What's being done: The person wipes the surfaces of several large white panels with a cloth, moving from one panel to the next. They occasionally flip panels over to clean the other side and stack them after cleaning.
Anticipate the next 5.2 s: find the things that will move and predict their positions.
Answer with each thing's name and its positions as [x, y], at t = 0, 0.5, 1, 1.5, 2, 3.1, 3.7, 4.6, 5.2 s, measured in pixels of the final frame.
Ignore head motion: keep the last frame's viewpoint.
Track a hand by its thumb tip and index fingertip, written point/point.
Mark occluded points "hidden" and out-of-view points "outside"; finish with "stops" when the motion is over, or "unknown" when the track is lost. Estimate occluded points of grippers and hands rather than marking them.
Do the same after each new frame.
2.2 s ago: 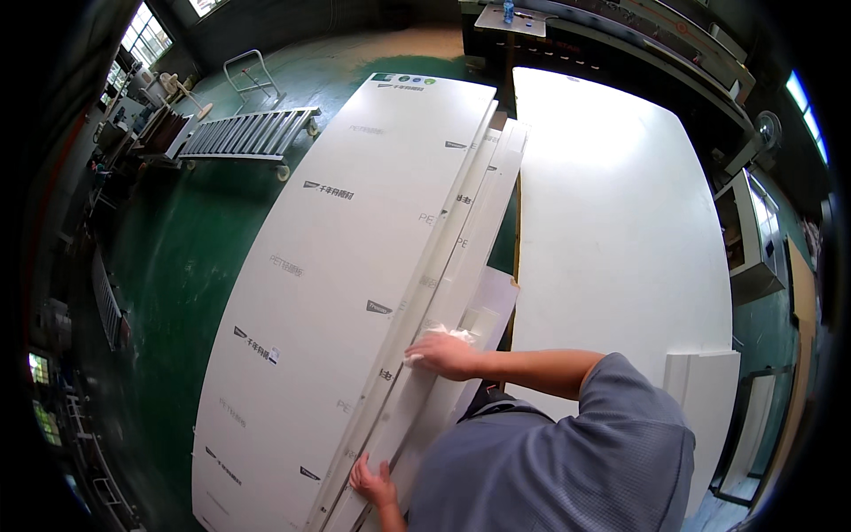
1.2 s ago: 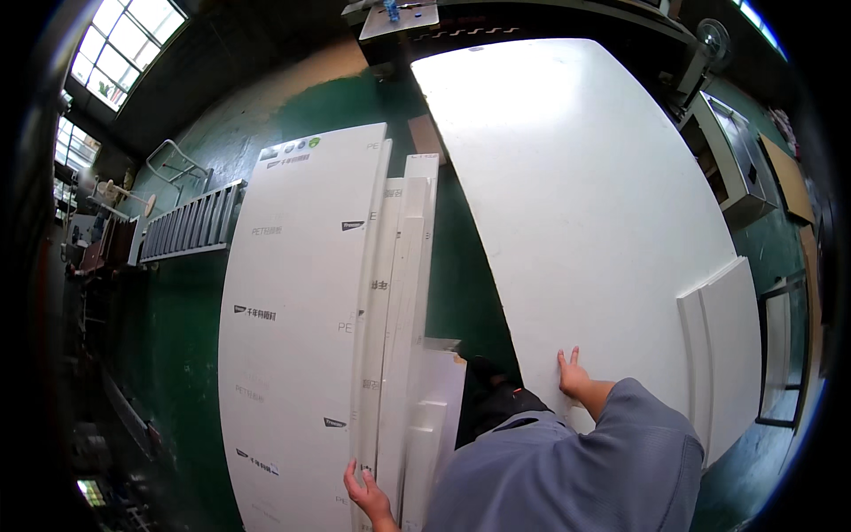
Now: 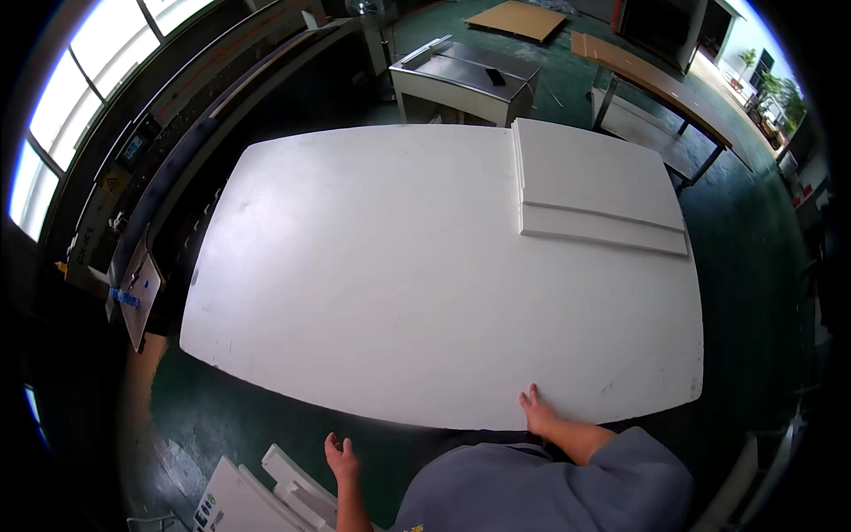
white wiping cloth: hidden [546, 394] [545, 391] [554, 395] [567, 397] [498, 455] [326, 409] [192, 419] [201, 479]
white-topped work cart with yellow frame: [439, 273] [464, 247] [483, 252] [456, 250] [450, 246] [403, 269] [187, 371] stops
left hand: [346, 441]/[331, 433] [306, 384]/[319, 397] [294, 382]/[311, 391] [292, 397]/[307, 403] [299, 401]/[316, 406] [291, 382]/[308, 386] [320, 374]/[329, 388] [180, 431]/[168, 424] [190, 497]/[187, 492]
right hand: [533, 422]/[521, 395] [561, 385]/[580, 381] [556, 386]/[579, 379] [563, 388]/[585, 381] [577, 393]/[598, 384] [497, 453]/[510, 447] [332, 418]/[340, 395] [185, 397]/[191, 401] [190, 464]/[195, 466]

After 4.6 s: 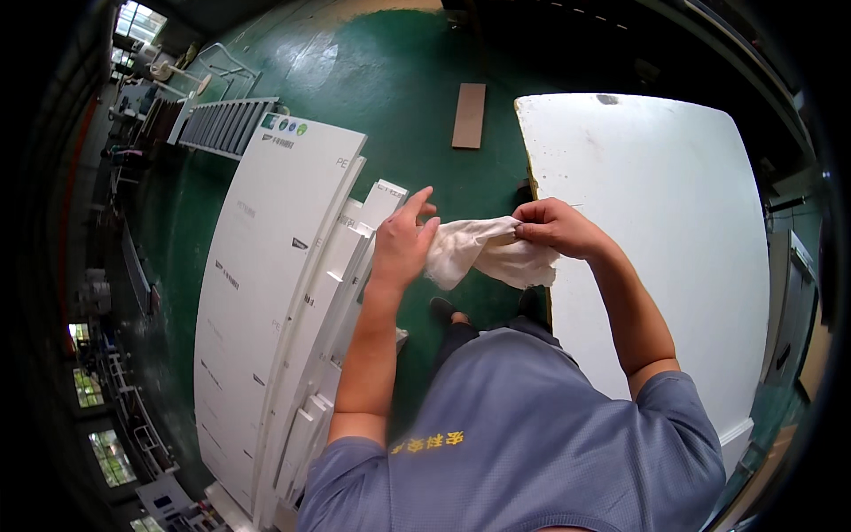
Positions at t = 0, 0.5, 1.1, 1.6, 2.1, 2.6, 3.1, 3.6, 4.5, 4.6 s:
white wiping cloth: [487, 251] [392, 299] [312, 298] [320, 342] [310, 390] [315, 321] [334, 283] [412, 216] [584, 291] [584, 277]
left hand: [449, 231]/[438, 193] [332, 269]/[336, 259] [339, 321]/[331, 298] [323, 353]/[310, 337] [310, 392]/[285, 377] [302, 423]/[285, 413] [307, 428]/[288, 418] [304, 428]/[286, 417] [349, 257]/[335, 238] [373, 211]/[363, 193]
right hand: [518, 233]/[509, 233] [416, 291]/[403, 276] [335, 262]/[317, 285] [316, 338]/[299, 335] [309, 392]/[300, 379] [323, 337]/[306, 315] [348, 312]/[322, 285] [423, 232]/[411, 210] [587, 289]/[587, 276] [594, 270]/[587, 261]

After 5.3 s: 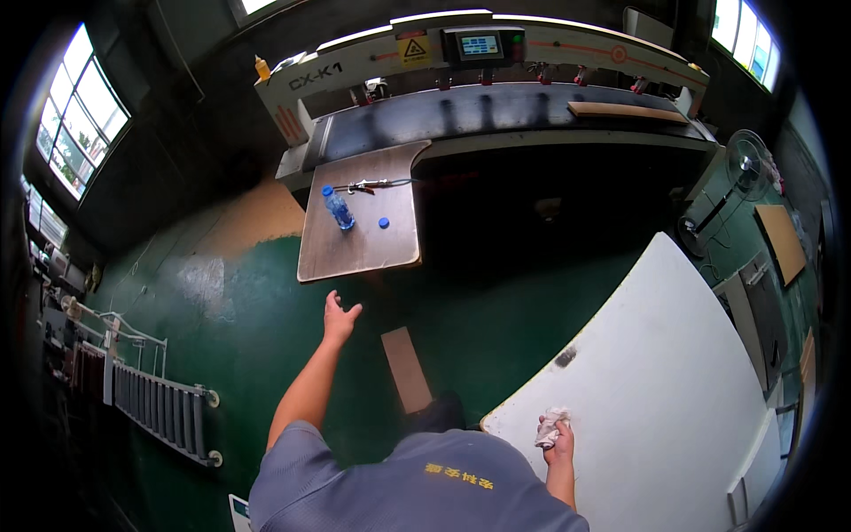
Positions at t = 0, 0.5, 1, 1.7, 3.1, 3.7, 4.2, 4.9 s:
white wiping cloth: [551, 426] [547, 336] [543, 190] [640, 145] [719, 236] [682, 228] [688, 239] hidden
blue plastic bottle: [338, 209] [343, 212] [474, 164] [641, 135] [728, 201] [698, 206] [703, 210] [709, 205]
left hand: [364, 307]/[339, 291] [350, 220]/[321, 218] [472, 198]/[470, 177] [626, 169]/[633, 168] [753, 155]/[753, 158] [755, 177]/[754, 182] [745, 155]/[748, 162] [733, 150]/[735, 156]
right hand: [561, 420]/[557, 411] [555, 329]/[551, 320] [556, 185]/[549, 180] [638, 145]/[641, 142] [719, 232]/[715, 232] [685, 228]/[680, 229] [692, 240]/[686, 240] [699, 236]/[694, 236]

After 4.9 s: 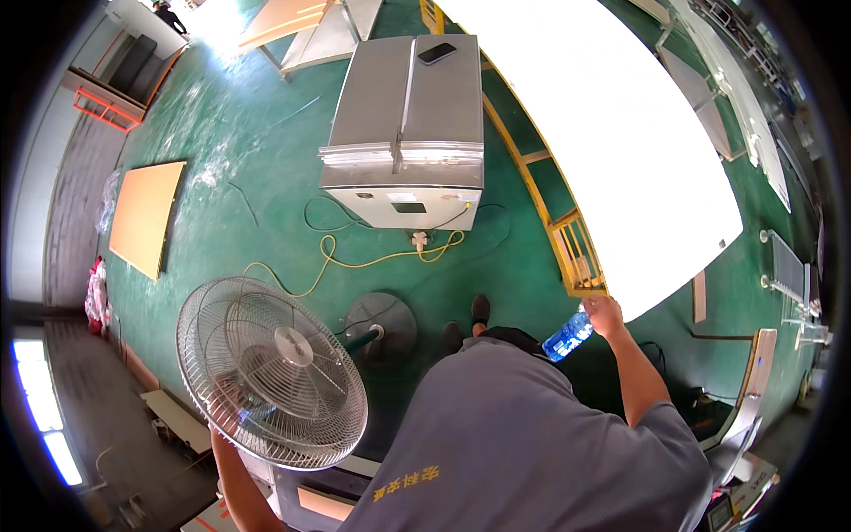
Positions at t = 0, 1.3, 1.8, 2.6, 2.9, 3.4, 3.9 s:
white wiping cloth: hidden hidden hidden [769, 309] [783, 258] [775, 196] [753, 135]
blue plastic bottle: [569, 335] [687, 398] [746, 338] [751, 209] [750, 182] [731, 138] [688, 62]
metal pedestal fan: [271, 372] [291, 335] stops
left hand: [219, 392]/[220, 378] [646, 316]/[649, 306] [733, 350]/[748, 332] [752, 220]/[750, 204] [752, 191]/[749, 177] [735, 145]/[728, 132] [694, 70]/[684, 58]
right hand: [586, 301]/[588, 307] [702, 385]/[702, 395] [756, 336]/[758, 340] [774, 310]/[772, 305] [788, 257]/[785, 254] [778, 193]/[774, 190] [757, 131]/[752, 131]

